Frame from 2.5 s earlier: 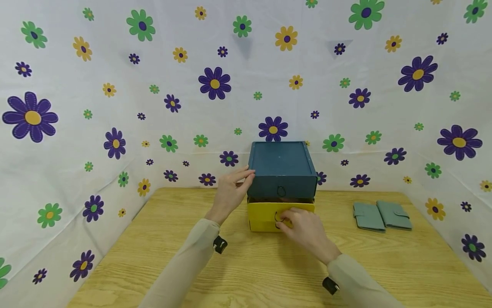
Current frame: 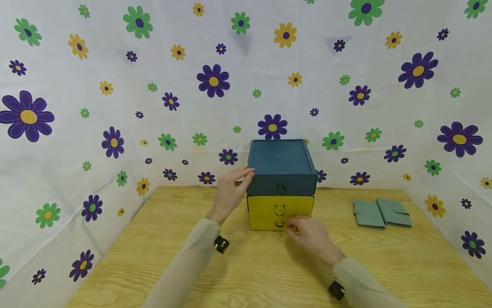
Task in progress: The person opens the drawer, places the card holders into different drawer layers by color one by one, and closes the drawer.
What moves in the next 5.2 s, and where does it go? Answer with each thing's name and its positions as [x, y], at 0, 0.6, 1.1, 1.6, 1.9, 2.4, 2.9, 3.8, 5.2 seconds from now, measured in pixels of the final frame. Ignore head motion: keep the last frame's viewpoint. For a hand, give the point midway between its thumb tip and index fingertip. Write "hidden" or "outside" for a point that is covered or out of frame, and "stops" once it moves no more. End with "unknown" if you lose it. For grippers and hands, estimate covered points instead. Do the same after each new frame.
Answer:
yellow drawer with black loop handle: [280, 222] [280, 222] [280, 223] [280, 223] [280, 222] [280, 223] [280, 225] [279, 229] [280, 240]
right hand: [276, 224] [271, 224] [269, 224] [270, 226] [270, 226] [271, 226] [271, 229] [272, 235] [272, 254]

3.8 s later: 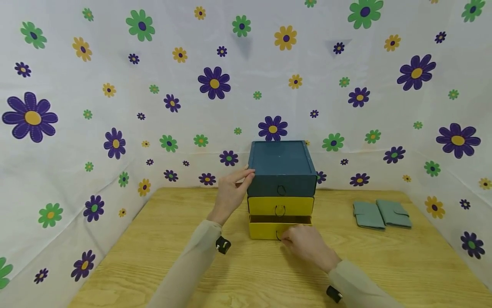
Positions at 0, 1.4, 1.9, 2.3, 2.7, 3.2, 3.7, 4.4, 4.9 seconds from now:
yellow drawer with black loop handle: [280, 229] [280, 240] [280, 244] stops
right hand: [272, 236] [272, 254] [274, 262] [272, 264] [272, 257] [282, 234] [301, 220] [325, 210] [336, 206]

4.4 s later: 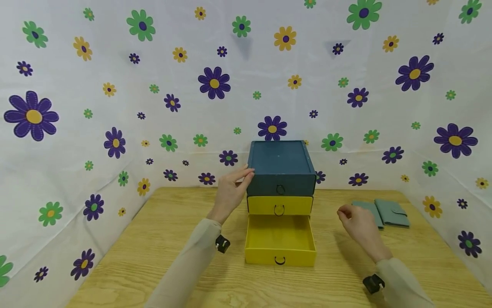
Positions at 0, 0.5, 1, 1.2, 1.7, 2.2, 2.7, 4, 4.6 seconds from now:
green card holder: [368, 211] [368, 211] [365, 213] [364, 212] [364, 212] [363, 214] [361, 214] [351, 214] [347, 208]
right hand: [324, 209] [335, 206] [345, 208] [345, 208] [344, 214] [344, 213] [342, 212] [337, 212] [333, 207]

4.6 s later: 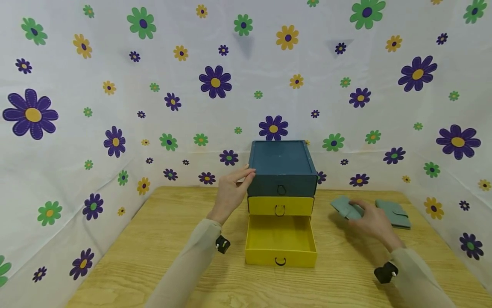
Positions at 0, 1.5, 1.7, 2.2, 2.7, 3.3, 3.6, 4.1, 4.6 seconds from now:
green card holder: [348, 209] [333, 223] [328, 223] [314, 225] [301, 227] [289, 230] [279, 232] [270, 237] [274, 240]
right hand: [334, 208] [321, 221] [316, 221] [303, 224] [292, 225] [280, 228] [271, 229] [262, 231] [265, 226]

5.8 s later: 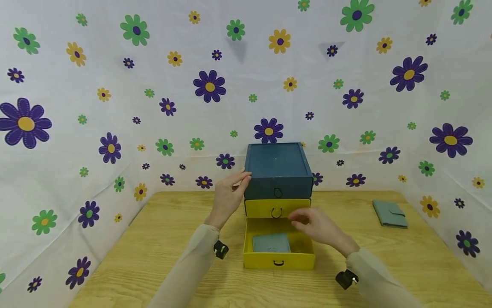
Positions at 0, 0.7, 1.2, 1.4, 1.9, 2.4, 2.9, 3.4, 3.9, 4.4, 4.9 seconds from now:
right hand: [280, 218] [301, 212] [313, 210] [319, 211] [335, 210] [348, 209] [359, 205] [370, 206] [371, 209] stops

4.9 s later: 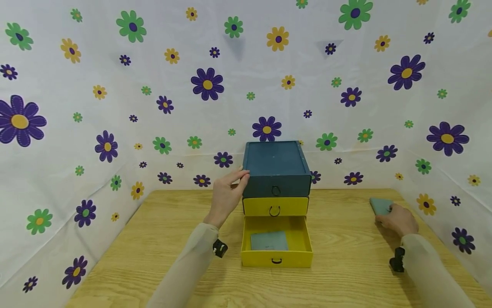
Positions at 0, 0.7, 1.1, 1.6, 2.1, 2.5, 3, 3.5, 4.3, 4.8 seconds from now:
green card holder: [384, 209] [383, 210] [380, 211] [375, 211] [370, 211] [358, 205] [345, 199] [337, 201] [332, 209] [324, 221]
right hand: [369, 209] [366, 209] [366, 210] [362, 209] [356, 210] [345, 205] [333, 200] [325, 201] [320, 209] [312, 219]

